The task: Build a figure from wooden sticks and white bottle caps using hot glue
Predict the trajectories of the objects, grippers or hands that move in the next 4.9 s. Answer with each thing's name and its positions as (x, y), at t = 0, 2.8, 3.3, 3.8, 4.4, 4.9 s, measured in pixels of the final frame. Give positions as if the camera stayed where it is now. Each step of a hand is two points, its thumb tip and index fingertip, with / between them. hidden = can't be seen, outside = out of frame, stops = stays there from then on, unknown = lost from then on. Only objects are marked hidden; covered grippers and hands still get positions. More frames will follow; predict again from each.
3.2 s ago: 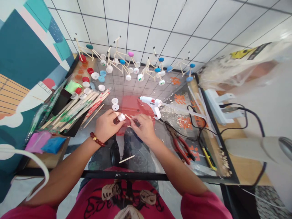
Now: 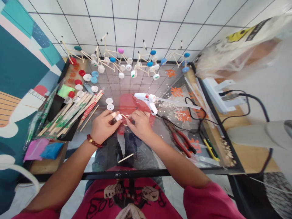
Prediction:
left hand: (120, 119)/(119, 113) (111, 109)/(112, 116) (112, 109)/(113, 114) (112, 110)/(111, 118) (120, 120)/(115, 108) (120, 122)/(117, 111)
right hand: (127, 119)/(127, 120) (143, 125)/(145, 121) (141, 125)/(143, 121) (155, 161)/(152, 164) (135, 119)/(131, 120) (128, 122)/(130, 120)

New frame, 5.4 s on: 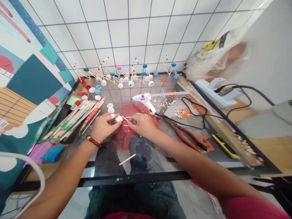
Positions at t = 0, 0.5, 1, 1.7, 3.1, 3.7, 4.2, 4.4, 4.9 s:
right hand: (129, 122)/(129, 124) (129, 122)/(130, 124) (129, 122)/(130, 123) (129, 121)/(129, 123) (128, 120)/(129, 123) (128, 120)/(130, 123) (136, 117)/(131, 118) (135, 119)/(132, 122) (135, 120)/(131, 123)

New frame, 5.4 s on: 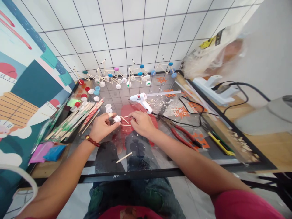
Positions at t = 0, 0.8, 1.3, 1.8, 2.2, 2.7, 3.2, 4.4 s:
longer wooden stick: (124, 158) (124, 158) (124, 158) (124, 158) (124, 157) (113, 158) (113, 156) (126, 138)
left hand: (120, 122)/(116, 115) (119, 122)/(117, 117) (114, 116)/(114, 113) (94, 116)/(92, 116) (94, 161)/(94, 163) (104, 159)/(109, 156) (108, 152)/(111, 152) (57, 114)/(58, 116)
right hand: (132, 119)/(128, 119) (131, 121)/(128, 124) (132, 117)/(127, 114) (140, 118)/(134, 117) (131, 155)/(128, 155) (118, 159)/(117, 161) (116, 161)/(118, 165) (125, 140)/(126, 141)

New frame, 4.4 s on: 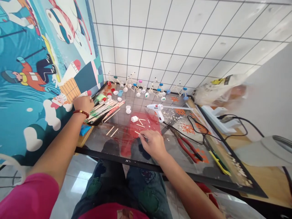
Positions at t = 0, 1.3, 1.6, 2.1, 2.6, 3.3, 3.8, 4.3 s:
black pouch: hidden (139, 161) (137, 162) (136, 161) (136, 128) (138, 121) (139, 123) (139, 126)
left hand: (91, 100)/(90, 102) (141, 150)/(138, 151) (136, 147)/(135, 154) (139, 150)/(139, 151) (143, 117)/(136, 119) (143, 109)/(139, 112) (145, 113)/(140, 116) (145, 115)/(142, 116)
right hand: (140, 135)/(139, 137) (141, 147)/(139, 143) (143, 151)/(137, 151) (141, 149)/(141, 146) (142, 119)/(143, 121) (145, 112)/(144, 115) (148, 113)/(144, 117) (144, 115)/(144, 118)

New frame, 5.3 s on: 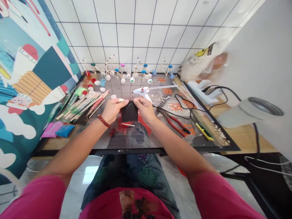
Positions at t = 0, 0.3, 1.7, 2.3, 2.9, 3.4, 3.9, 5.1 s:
black pouch: (130, 112) (128, 111) (125, 110) (126, 110) (124, 113) (123, 112) (123, 104) (120, 105)
left hand: (131, 101)/(127, 104) (130, 99)/(126, 103) (126, 95)/(120, 103) (128, 99)/(125, 100) (129, 101)/(124, 104) (128, 100)/(122, 105) (127, 99)/(123, 97) (124, 94)/(119, 98)
right hand: (133, 98)/(132, 104) (134, 97)/(132, 103) (132, 99)/(132, 103) (134, 98)/(132, 103) (129, 103)/(131, 108) (129, 104)/(135, 112) (132, 101)/(133, 105) (125, 107)/(129, 111)

